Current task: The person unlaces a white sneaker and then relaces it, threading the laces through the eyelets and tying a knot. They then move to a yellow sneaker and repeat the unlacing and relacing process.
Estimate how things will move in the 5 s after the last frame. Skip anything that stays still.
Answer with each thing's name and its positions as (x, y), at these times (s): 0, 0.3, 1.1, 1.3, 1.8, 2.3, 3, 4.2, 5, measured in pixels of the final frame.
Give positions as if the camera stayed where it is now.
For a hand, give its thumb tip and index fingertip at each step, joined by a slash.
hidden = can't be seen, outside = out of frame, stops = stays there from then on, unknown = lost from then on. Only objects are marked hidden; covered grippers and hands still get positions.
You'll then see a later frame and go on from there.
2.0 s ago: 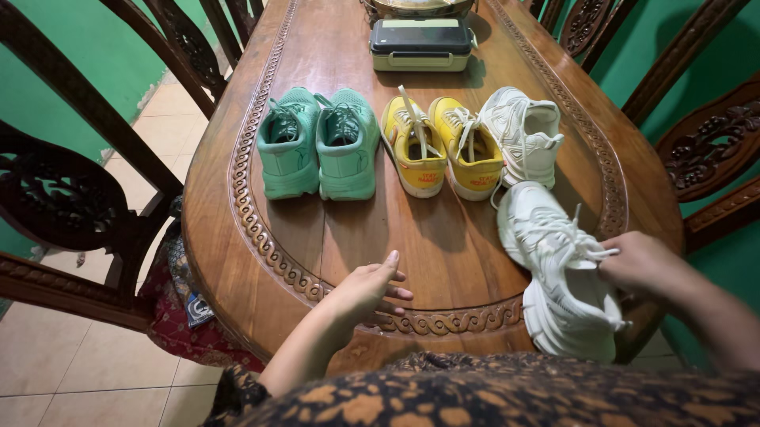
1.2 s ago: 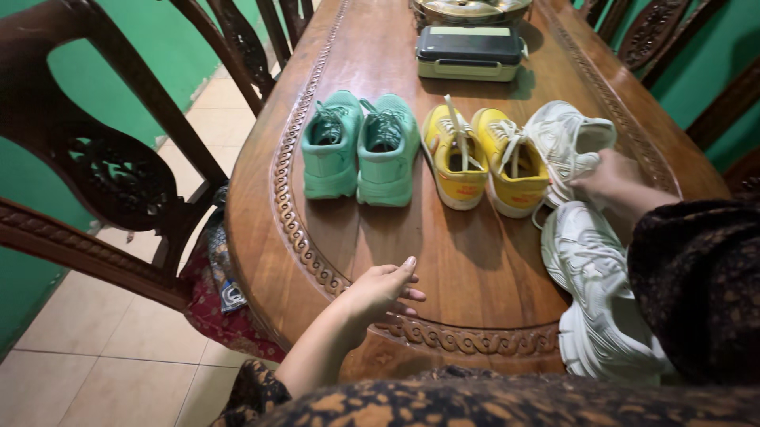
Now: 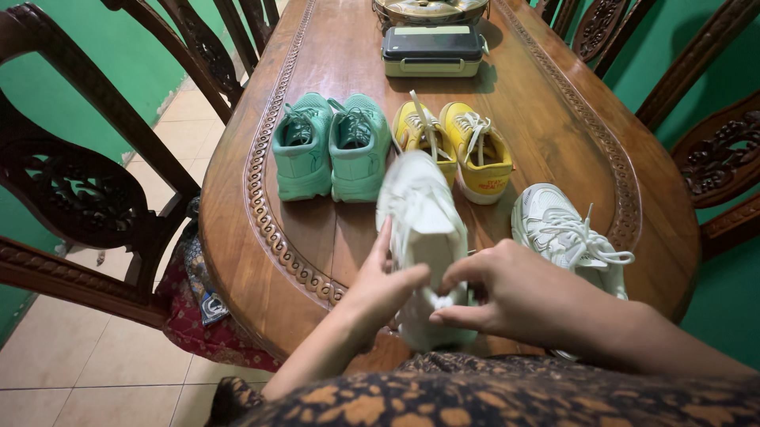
white sneaker with loose laces: (423, 243) (449, 273) (447, 271) (451, 270) (443, 272) (450, 277) stops
white shoelace: (416, 202) (416, 202) (437, 233) (434, 236) (434, 215) (480, 255) (471, 220) (456, 214) (455, 229)
left hand: (421, 273)/(383, 220) (448, 304)/(416, 259) (427, 253)/(423, 269) (424, 237)/(427, 250) (420, 175)/(432, 191) (504, 282)/(506, 289) (427, 187)/(434, 190) (468, 134)/(482, 85) (452, 239)/(453, 234)
right hand: (442, 321)/(449, 299) (457, 349)/(477, 333) (475, 263)/(490, 247) (482, 288)/(475, 282) (466, 300)/(475, 292) (497, 251)/(485, 250) (538, 201)/(523, 196) (456, 198)/(442, 199) (478, 217)/(477, 212)

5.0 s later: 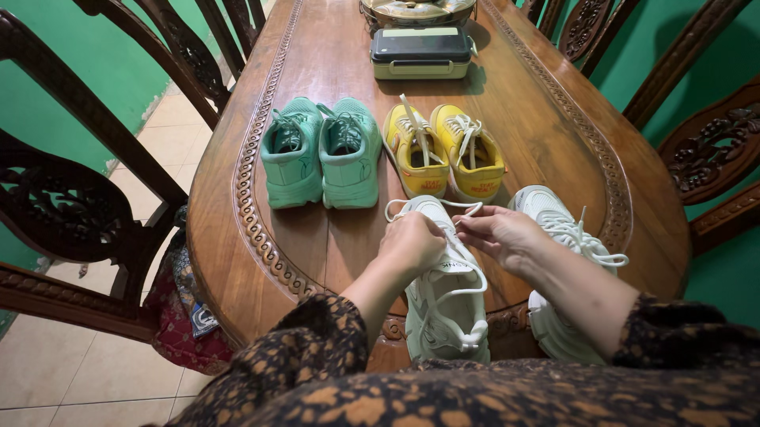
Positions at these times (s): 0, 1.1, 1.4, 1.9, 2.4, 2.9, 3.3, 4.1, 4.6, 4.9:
white shoelace: (444, 231) (444, 231) (442, 232) (451, 230) (447, 246) (422, 254) (399, 272) (426, 261) (473, 252) (453, 248)
left hand: (441, 242)/(442, 236) (447, 241)/(443, 238) (445, 239)/(438, 239) (448, 242)/(431, 235) (431, 266)/(409, 246) (353, 220)/(356, 234) (164, 333)/(157, 349) (407, 256)/(408, 247) (450, 298)/(447, 275) (454, 229)/(445, 219)
right hand: (467, 218)/(466, 213) (454, 217)/(446, 220) (448, 220)/(438, 226) (490, 166)/(499, 185) (448, 256)/(466, 247) (452, 252)/(472, 243) (455, 252)/(473, 247) (430, 258)/(433, 252) (547, 218)/(563, 261) (508, 281)/(513, 302)

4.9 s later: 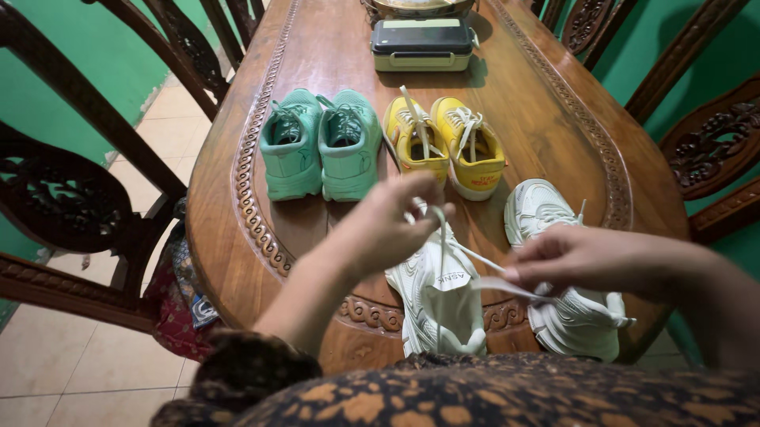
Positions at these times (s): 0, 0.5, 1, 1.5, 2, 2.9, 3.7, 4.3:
white shoelace: (449, 243) (418, 226) (416, 212) (443, 221) (411, 233) (406, 240) stops
left hand: (449, 224)/(441, 214) (427, 103)/(435, 136) (408, 80)/(417, 97) (417, 251)/(382, 267) (424, 256)/(400, 259) (423, 255)/(402, 245) (410, 247)/(405, 252) (412, 247)/(394, 239)
right hand: (504, 276)/(508, 296) (429, 264)/(414, 273) (466, 226)/(465, 258) (590, 26)/(574, 17) (400, 219)/(398, 205) (407, 243)/(403, 233) (419, 236)/(418, 235) (419, 251)/(427, 246)

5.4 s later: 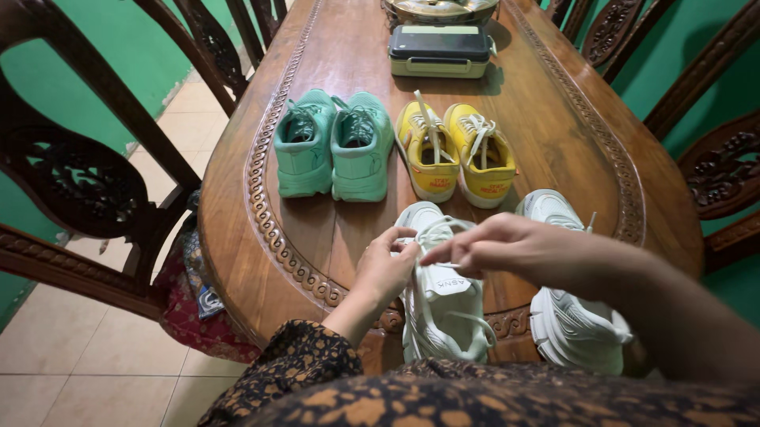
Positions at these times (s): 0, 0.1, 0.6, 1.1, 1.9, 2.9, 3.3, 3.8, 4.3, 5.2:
white shoelace: (437, 241) (442, 243) (462, 239) (451, 250) (432, 239) (436, 244) (419, 248) (413, 249) (409, 246) (412, 256)
left hand: (416, 245)/(415, 236) (415, 245)/(413, 237) (421, 248)/(420, 231) (444, 234)/(454, 228) (222, 36)/(247, 46) (387, 163)/(400, 175) (411, 255)/(401, 255) (430, 263)/(415, 270) (425, 258)/(403, 271) (406, 251)/(402, 264)
right hand: (467, 259)/(454, 277) (484, 257)/(466, 275) (596, 117)/(542, 139) (529, 148)/(495, 177) (734, 94)/(690, 117) (501, 197)/(489, 198) (418, 225)/(408, 211) (413, 242)/(406, 218) (410, 245)/(387, 228) (419, 263)/(417, 253)

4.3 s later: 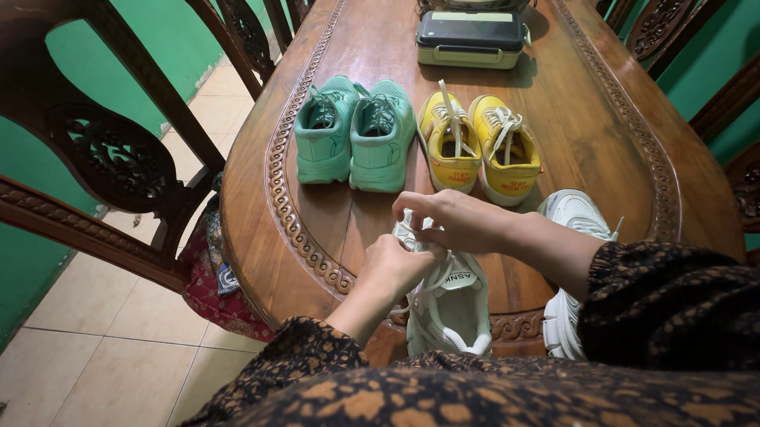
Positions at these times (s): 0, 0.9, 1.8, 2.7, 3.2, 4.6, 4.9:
white shoelace: (424, 237) (426, 247) (456, 231) (436, 237) (445, 235) (465, 233) (469, 227)
left hand: (439, 250)/(416, 261) (420, 242)/(416, 254) (427, 239)/(411, 248) outside outside (450, 227)/(477, 213) (453, 233)/(445, 197)
right hand: (425, 236)/(402, 217) (433, 255)/(432, 245) (700, 64)/(654, 99) (489, 249)/(490, 297) (457, 258)/(447, 255) (620, 31)/(589, 76) outside

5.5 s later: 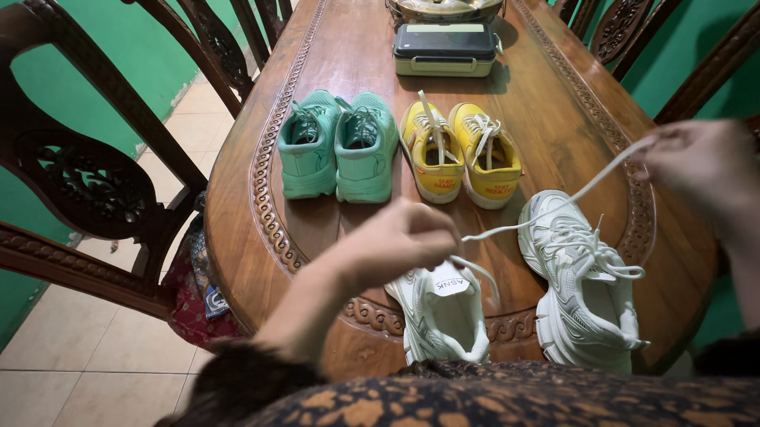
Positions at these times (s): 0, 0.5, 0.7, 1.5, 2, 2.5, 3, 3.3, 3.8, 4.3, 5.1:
white shoelace: (463, 241) (462, 247) (457, 240) (450, 242) (438, 246) (412, 262) (404, 263) (417, 238) (451, 245) (445, 243) (455, 248)
left hand: (444, 249)/(452, 251) (445, 261)/(439, 257) (448, 257)/(440, 251) (448, 253)/(444, 252) (415, 235)/(409, 232) (233, 264)/(221, 282) (134, 239)/(158, 253) (191, 117)/(214, 125) (442, 229)/(433, 237) (405, 225)/(406, 246) (408, 219)/(422, 229)
right hand: (651, 151)/(649, 143) (552, 184)/(541, 194) (489, 213)/(480, 214) (452, 241)/(454, 241) (452, 248)/(476, 236) (459, 247)/(486, 235) (437, 266)/(424, 249) (452, 220)/(446, 225) (515, 126)/(487, 142) (578, 104)/(552, 116) (556, 137)/(520, 141)

